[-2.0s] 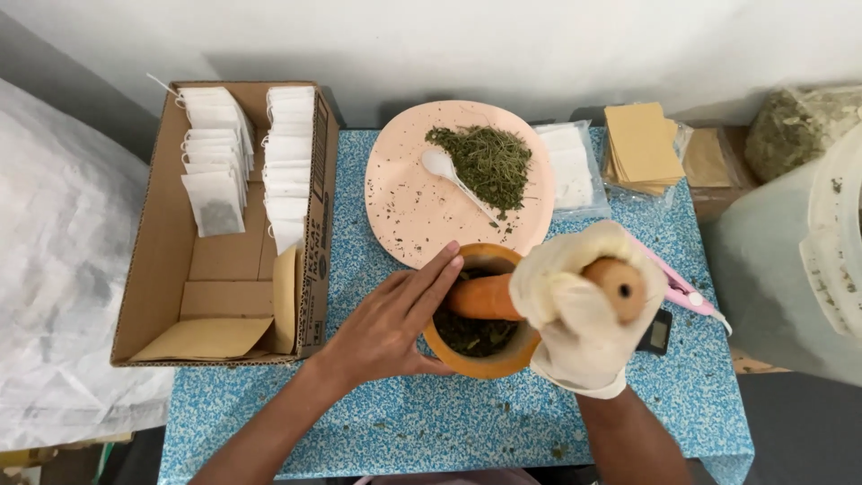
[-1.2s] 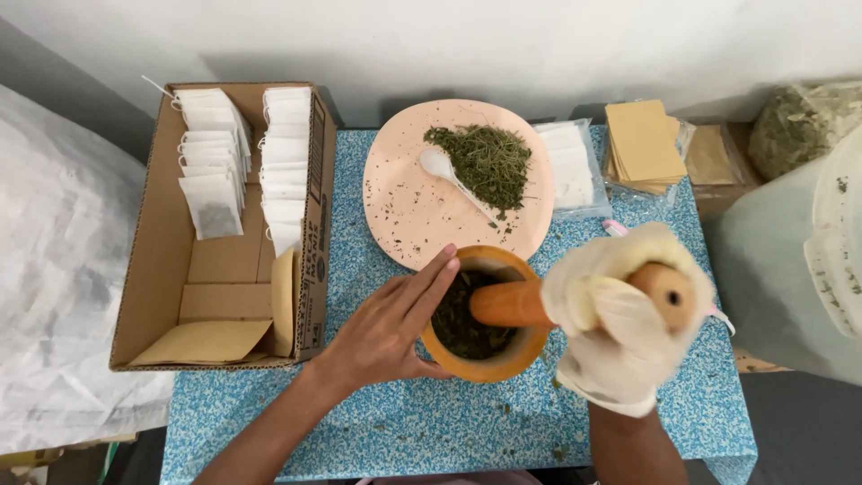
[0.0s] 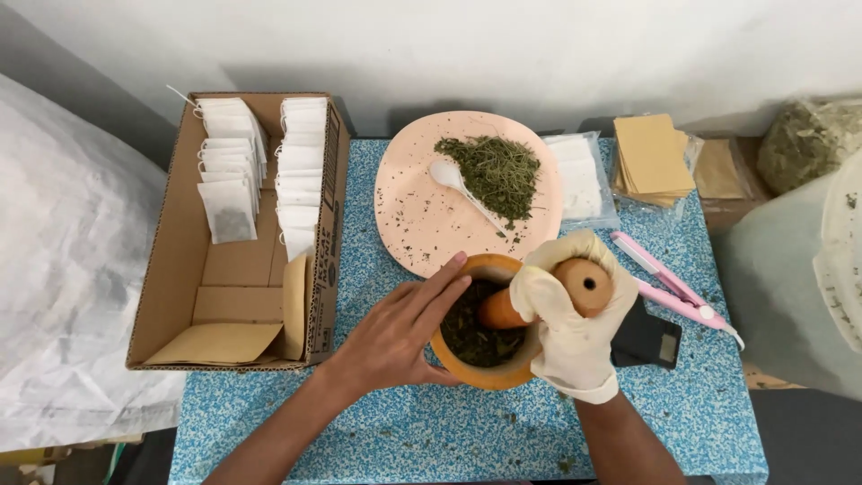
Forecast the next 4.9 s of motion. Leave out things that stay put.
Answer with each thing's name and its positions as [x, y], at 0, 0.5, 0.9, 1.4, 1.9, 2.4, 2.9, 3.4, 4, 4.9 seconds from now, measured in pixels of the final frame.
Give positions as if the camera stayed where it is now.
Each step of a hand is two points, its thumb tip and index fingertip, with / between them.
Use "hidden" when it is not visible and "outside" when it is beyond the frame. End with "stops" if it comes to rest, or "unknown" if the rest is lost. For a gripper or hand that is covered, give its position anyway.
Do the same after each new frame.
wooden pestle: [536, 299] [545, 311] [535, 312] [535, 311] [532, 314] [551, 304] [538, 311] [537, 296] [520, 312] [535, 325]
right hand: [525, 261]/[526, 279] [531, 289]/[537, 291] [516, 289]/[525, 288] [514, 290]/[520, 289] [520, 299]/[524, 294] [545, 278]/[552, 285] [525, 290]/[531, 293] [516, 277]/[532, 281] [485, 296]/[500, 318] [486, 309]/[500, 307]

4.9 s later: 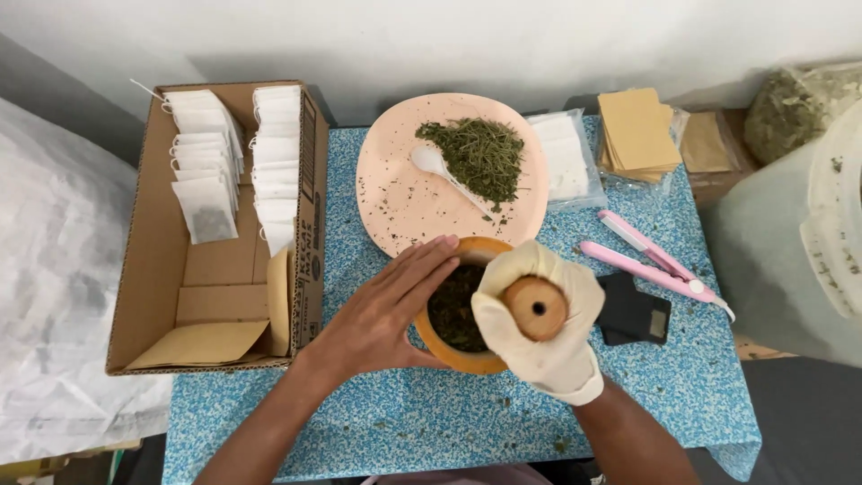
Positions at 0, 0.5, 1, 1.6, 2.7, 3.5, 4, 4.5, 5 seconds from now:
wooden pestle: [520, 307] [511, 257] [528, 315] [497, 296] [542, 299] [499, 312] [497, 266] [553, 289] [528, 318]
left hand: [461, 368]/[461, 260] [464, 370]/[463, 259] [459, 366]/[465, 260] [464, 385]/[462, 252] [479, 387]/[466, 236] [476, 393]/[438, 225] [478, 392]/[437, 223] [480, 390]/[441, 229] [477, 385]/[448, 232]
right hand: [469, 293]/[484, 291] [486, 215]/[488, 223] [491, 320]/[506, 314] [465, 279]/[480, 290] [536, 284]/[545, 289] [507, 269]/[520, 300] [484, 239]/[488, 247] [540, 263]/[553, 277] [513, 305]/[521, 320]

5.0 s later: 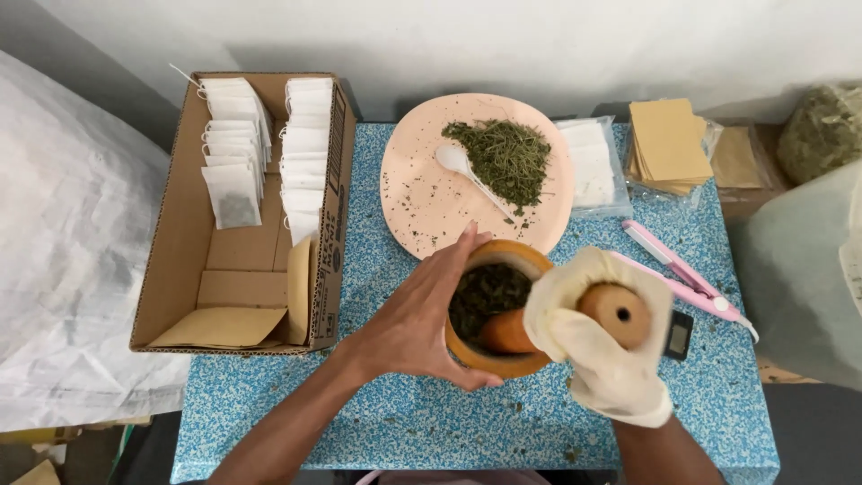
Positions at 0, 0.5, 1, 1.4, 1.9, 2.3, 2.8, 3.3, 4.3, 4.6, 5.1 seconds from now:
wooden pestle: [558, 323] [549, 261] [514, 257] [539, 312] [523, 263] [520, 299] [561, 300] [520, 252] [510, 266] [543, 280] [543, 306]
right hand: [544, 309]/[549, 324] [532, 229]/[544, 233] [490, 204]/[511, 219] [492, 327]/[504, 317] [514, 263]/[521, 269] [471, 319]/[487, 311] [523, 309]/[530, 301] [511, 207]/[525, 220] [490, 225]/[505, 246] [505, 273]/[510, 276] [517, 301]/[519, 295]

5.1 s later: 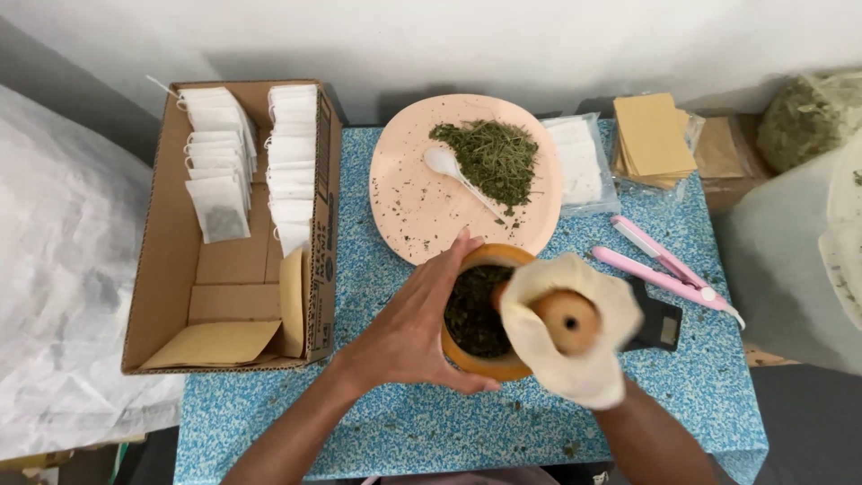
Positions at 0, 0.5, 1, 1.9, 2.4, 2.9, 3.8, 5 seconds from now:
wooden pestle: [541, 311] [521, 289] [542, 282] [545, 264] [552, 296] [532, 272] [539, 269] [558, 317]
right hand: [515, 307]/[517, 301] [517, 246]/[526, 265] [533, 258]/[529, 261] [536, 234]/[544, 248] [537, 292]/[542, 304] [537, 223]/[545, 247] [539, 229]/[540, 247] [559, 331]/[557, 330]

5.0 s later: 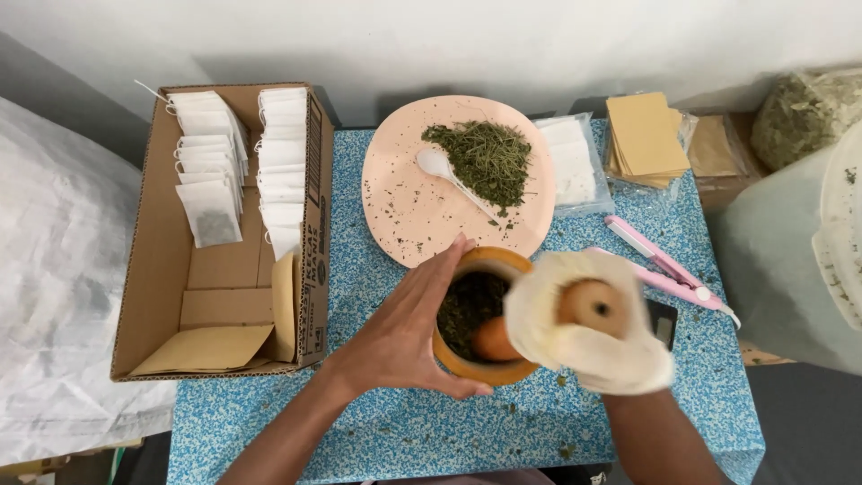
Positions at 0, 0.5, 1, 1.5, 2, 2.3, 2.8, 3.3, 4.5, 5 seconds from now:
wooden pestle: [545, 323] [507, 277] [530, 313] [518, 267] [516, 318] [508, 287] [521, 287] [516, 276] [518, 284] [501, 296]
left hand: [485, 399]/[464, 243] [486, 397]/[465, 242] [487, 398]/[463, 243] [487, 398]/[462, 242] [488, 398]/[463, 242] [486, 395]/[465, 242] [488, 397]/[467, 242] [489, 397]/[468, 243] [489, 394]/[470, 247] [491, 395]/[480, 261]
right hand: [546, 337]/[545, 336] [479, 251]/[480, 270] [528, 309]/[526, 321] [495, 239]/[505, 257] [464, 326]/[477, 309] [459, 286]/[472, 287] [500, 267]/[506, 283] [501, 237]/[508, 257] [502, 228]/[509, 248] [448, 284]/[467, 299]

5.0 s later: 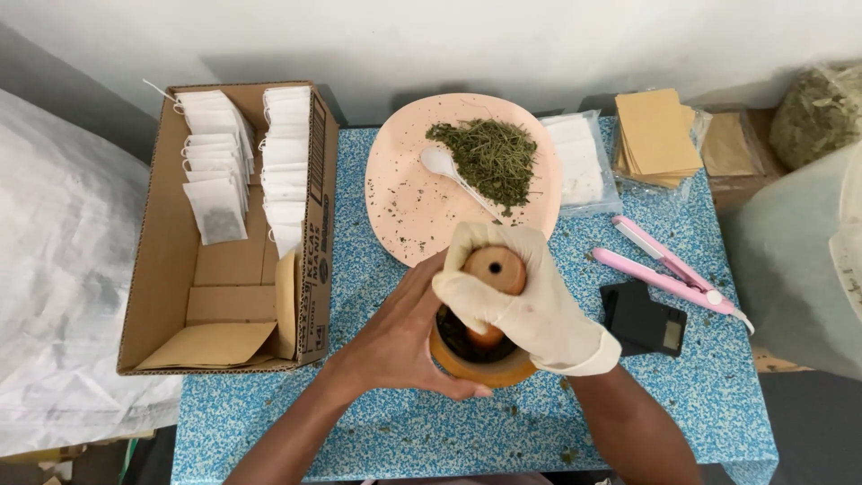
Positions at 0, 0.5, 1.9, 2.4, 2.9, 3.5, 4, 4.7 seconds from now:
wooden pestle: [490, 296] [501, 310] [535, 289] [516, 276] [507, 306] [514, 306] [523, 329] [527, 293]
right hand: [436, 283]/[456, 300] [454, 306]/[459, 301] [497, 280]/[499, 284] [485, 252]/[496, 271] [465, 315]/[475, 309] [499, 296]/[506, 307] [493, 344]/[495, 329] [514, 290]/[518, 299]

